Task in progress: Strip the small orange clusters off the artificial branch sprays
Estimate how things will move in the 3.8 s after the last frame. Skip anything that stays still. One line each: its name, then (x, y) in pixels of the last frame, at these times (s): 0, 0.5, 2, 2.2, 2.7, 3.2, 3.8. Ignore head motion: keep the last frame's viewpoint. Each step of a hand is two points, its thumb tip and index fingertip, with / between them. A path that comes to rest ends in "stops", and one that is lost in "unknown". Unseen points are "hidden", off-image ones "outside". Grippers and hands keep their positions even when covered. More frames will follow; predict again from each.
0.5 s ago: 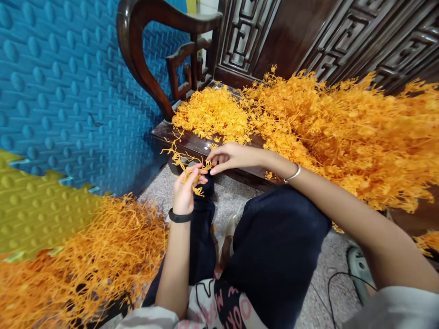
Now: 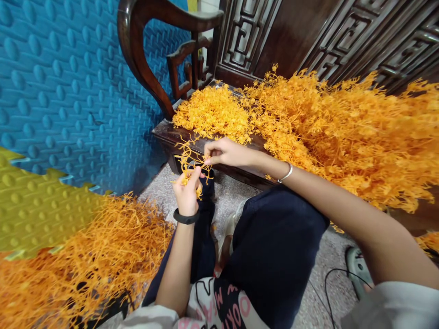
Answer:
nearly bare orange branch spray: (191, 162) (187, 162) (178, 160) (187, 162) (184, 162) (160, 171) (155, 170)
left hand: (200, 168)/(202, 177) (193, 170)/(198, 178) (177, 165)/(189, 161) (179, 165)/(198, 161) (172, 167)/(193, 160) (123, 177)/(173, 160) (138, 164)/(168, 164)
right hand: (205, 164)/(211, 162) (197, 153)/(202, 155) (245, 134)/(245, 127) (236, 139)/(234, 136) (221, 154)/(211, 152) (214, 151)/(207, 140) (216, 152)/(211, 145)

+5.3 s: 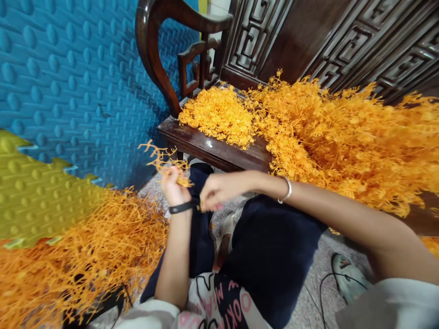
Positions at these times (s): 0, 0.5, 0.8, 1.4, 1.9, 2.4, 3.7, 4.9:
nearly bare orange branch spray: (168, 163) (170, 165) (174, 167) (175, 160) (178, 160) (180, 161) (153, 167) (202, 163)
left hand: (173, 165)/(171, 173) (174, 161)/(180, 164) (162, 161)/(190, 162) (178, 163)/(186, 173) (184, 162)/(191, 181) (187, 163)/(192, 183) (178, 163)/(178, 160) (224, 183)/(222, 173)
right hand: (204, 211)/(213, 216) (231, 137)/(235, 141) (240, 130)/(247, 131) (192, 192)/(201, 198) (200, 198)/(209, 203) (203, 202)/(213, 205) (233, 146)/(235, 153) (205, 149)/(214, 158)

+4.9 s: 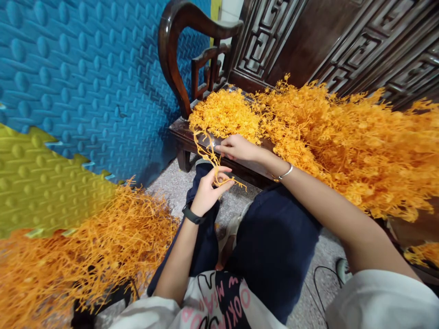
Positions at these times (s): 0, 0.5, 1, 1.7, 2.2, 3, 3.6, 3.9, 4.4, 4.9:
nearly bare orange branch spray: (213, 162) (215, 162) (215, 154) (183, 170) (189, 170) (191, 160) (188, 163) (181, 164) stops
left hand: (234, 182)/(231, 172) (223, 184)/(227, 170) (227, 186)/(219, 156) (169, 162)/(195, 146) (162, 170)/(186, 148) (219, 173)/(200, 148) (212, 166)/(195, 153) (201, 162)/(186, 152) (194, 159)/(186, 154) (191, 160)/(185, 156)
right hand: (215, 148)/(224, 157) (212, 152)/(216, 159) (222, 152)/(218, 156) (227, 171)/(215, 164) (225, 181)/(230, 181) (216, 170)/(217, 171) (215, 167)/(215, 160) (216, 163)/(215, 154) (219, 173)/(213, 164) (205, 175)/(199, 167)

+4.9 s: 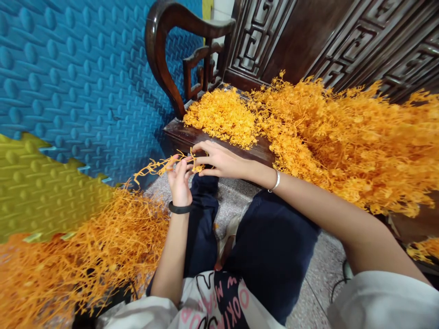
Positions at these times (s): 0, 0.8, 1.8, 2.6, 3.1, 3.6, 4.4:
nearly bare orange branch spray: (171, 164) (172, 157) (182, 156) (180, 157) (181, 156) (173, 160) (191, 158)
left hand: (184, 161)/(179, 157) (201, 169)/(182, 154) (205, 166)/(193, 158) (204, 167)/(191, 158) (210, 168)/(196, 164) (204, 166)/(187, 168) (198, 173)/(205, 164)
right hand: (199, 176)/(193, 168) (200, 159)/(198, 156) (204, 162)/(200, 160) (206, 160)/(201, 158) (208, 160)/(208, 157) (233, 120)/(235, 118) (242, 117)/(241, 99)

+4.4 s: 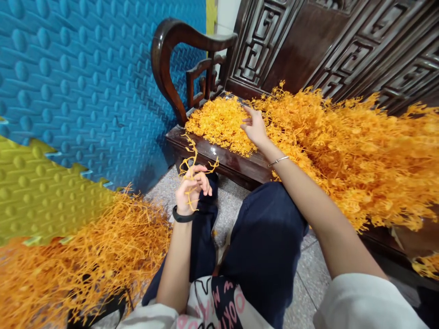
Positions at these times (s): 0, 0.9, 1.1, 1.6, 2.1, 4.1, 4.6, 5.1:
nearly bare orange branch spray: (191, 165) (208, 181) (211, 181) (212, 142) (212, 133) hidden hidden hidden
left hand: (198, 181)/(205, 171) (188, 175)/(212, 196) (179, 172)/(208, 199) (183, 166)/(199, 167) (207, 173)/(210, 175) unknown
right hand: (243, 126)/(242, 108) (206, 169)/(203, 161) (208, 171)/(209, 171) (218, 132)/(219, 138) (223, 122)/(224, 124) (213, 150)/(213, 152) (225, 137)/(224, 139) (269, 120)/(272, 112)

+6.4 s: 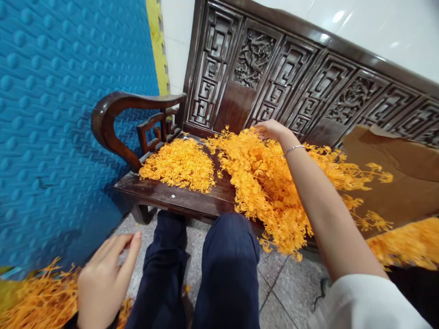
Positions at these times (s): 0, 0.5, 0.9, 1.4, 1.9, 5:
left hand: (139, 244)/(138, 244) (155, 244)/(150, 246) (194, 256)/(191, 257) (230, 263)/(229, 249) (212, 251)/(222, 253) (262, 222)/(250, 192)
right hand: (254, 127)/(254, 128) (262, 219)/(257, 201) (278, 196)/(279, 197) (262, 209)/(258, 198) (246, 188)/(242, 187) unknown

